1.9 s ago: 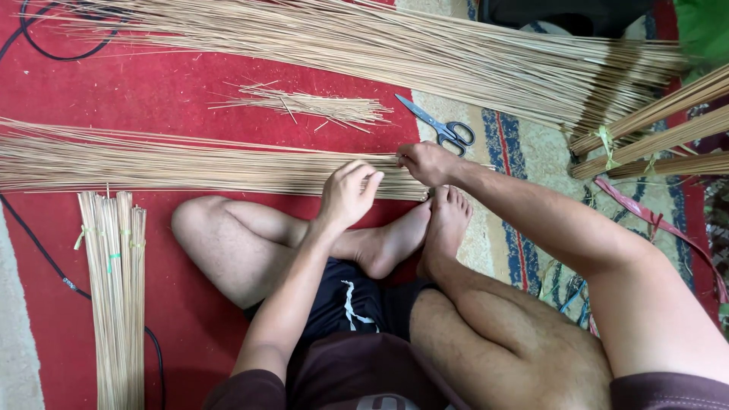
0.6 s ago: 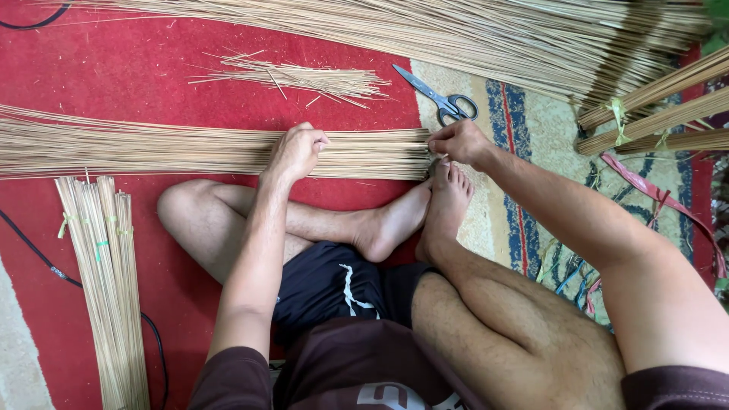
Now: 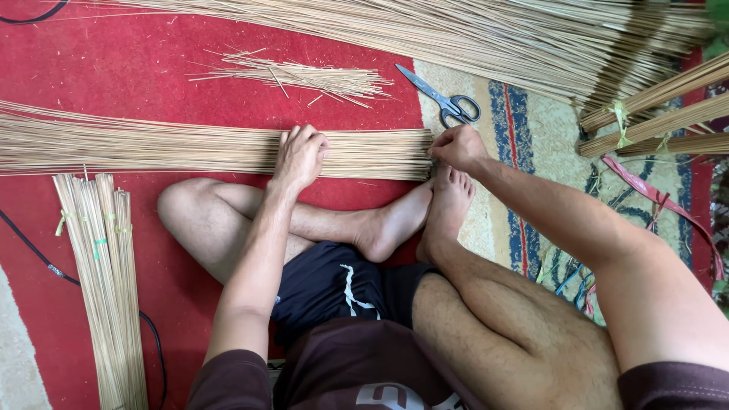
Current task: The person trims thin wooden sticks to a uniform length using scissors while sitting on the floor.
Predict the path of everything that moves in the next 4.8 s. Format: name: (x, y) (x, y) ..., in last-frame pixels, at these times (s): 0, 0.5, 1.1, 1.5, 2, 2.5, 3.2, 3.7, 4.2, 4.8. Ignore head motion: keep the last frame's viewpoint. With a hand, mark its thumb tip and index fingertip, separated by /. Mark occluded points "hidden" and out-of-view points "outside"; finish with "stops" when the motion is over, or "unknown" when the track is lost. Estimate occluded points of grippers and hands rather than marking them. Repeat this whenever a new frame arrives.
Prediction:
left hand: (323, 154)/(324, 148) (349, 161)/(343, 137) (347, 158)/(340, 136) (347, 157)/(340, 136) (347, 158)/(340, 137) (348, 156)/(340, 135) (361, 189)/(351, 138) stops
right hand: (431, 154)/(430, 149) (441, 145)/(434, 138) (445, 145)/(438, 134) (453, 144)/(439, 136) (452, 144)/(439, 141) (451, 149)/(438, 145) (449, 149)/(439, 143) (434, 149)/(436, 123) (441, 156)/(441, 161) (438, 146)/(448, 153)

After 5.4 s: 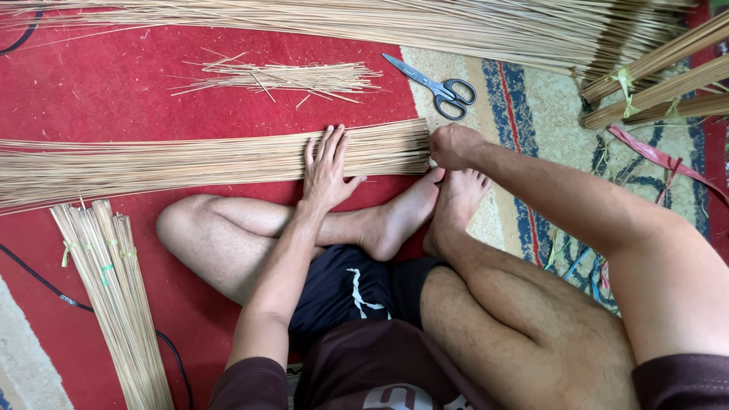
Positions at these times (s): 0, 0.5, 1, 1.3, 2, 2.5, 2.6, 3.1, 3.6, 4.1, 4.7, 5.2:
left hand: (363, 179)/(348, 135) (364, 179)/(350, 135) (365, 180)/(349, 137) (364, 180)/(349, 137) (364, 181)/(349, 137) (363, 181)/(348, 136) (363, 181)/(348, 136) (363, 180)/(347, 137) (355, 180)/(347, 128) (361, 182)/(354, 125) (390, 141)/(350, 112) (397, 142)/(357, 113)
right hand: (435, 158)/(438, 158) (432, 156)/(432, 150) (424, 159)/(426, 154) (426, 163)/(426, 154) (435, 157)/(435, 144) (431, 150)/(432, 143) (426, 150)/(428, 144) (431, 149)/(434, 146) (447, 140)/(439, 125) (428, 126)/(421, 118) (440, 91)/(431, 68) (449, 93)/(448, 81)

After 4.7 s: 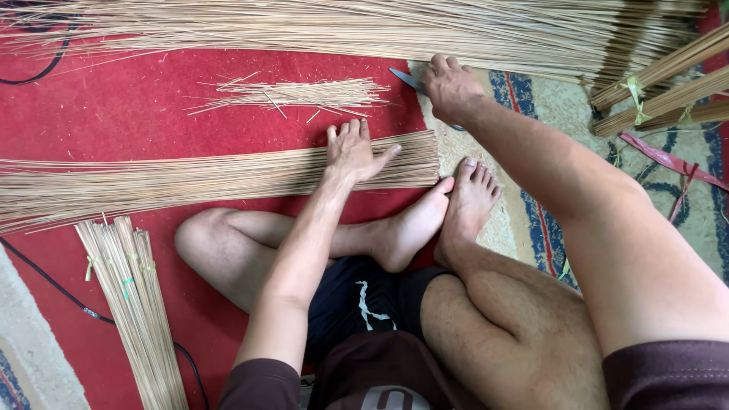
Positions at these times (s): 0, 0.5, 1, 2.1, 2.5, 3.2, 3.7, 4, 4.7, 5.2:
long thin wooden stick: hidden hidden hidden hidden (334, 109) (285, 128) (223, 142) (215, 141) (214, 151) (223, 152)
left hand: (399, 148)/(360, 121) (406, 149)/(367, 122) (399, 141)/(364, 116) (391, 121)/(387, 97) (398, 104)/(402, 81) (350, 122)/(350, 115) (340, 129)/(340, 126) (382, 126)/(378, 122) (362, 129)/(357, 129) (360, 135)/(358, 137)
right hand: (447, 98)/(438, 75) (457, 99)/(456, 87) (470, 103)/(468, 86) (466, 113)/(461, 76) (424, 105)/(424, 104) (445, 110)/(447, 107) (438, 118)/(443, 115) (418, 126)/(422, 123) (422, 122)/(428, 123) (425, 129)/(427, 124)

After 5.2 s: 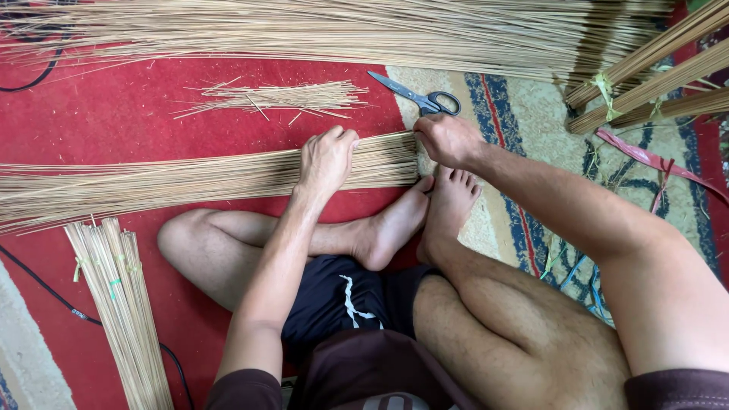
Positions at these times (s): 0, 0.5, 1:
left hand: (353, 145)/(351, 146) (354, 153)/(355, 154) (355, 162)/(355, 161)
right hand: (419, 138)/(421, 132) (416, 147)/(421, 144) (417, 159)/(421, 153)

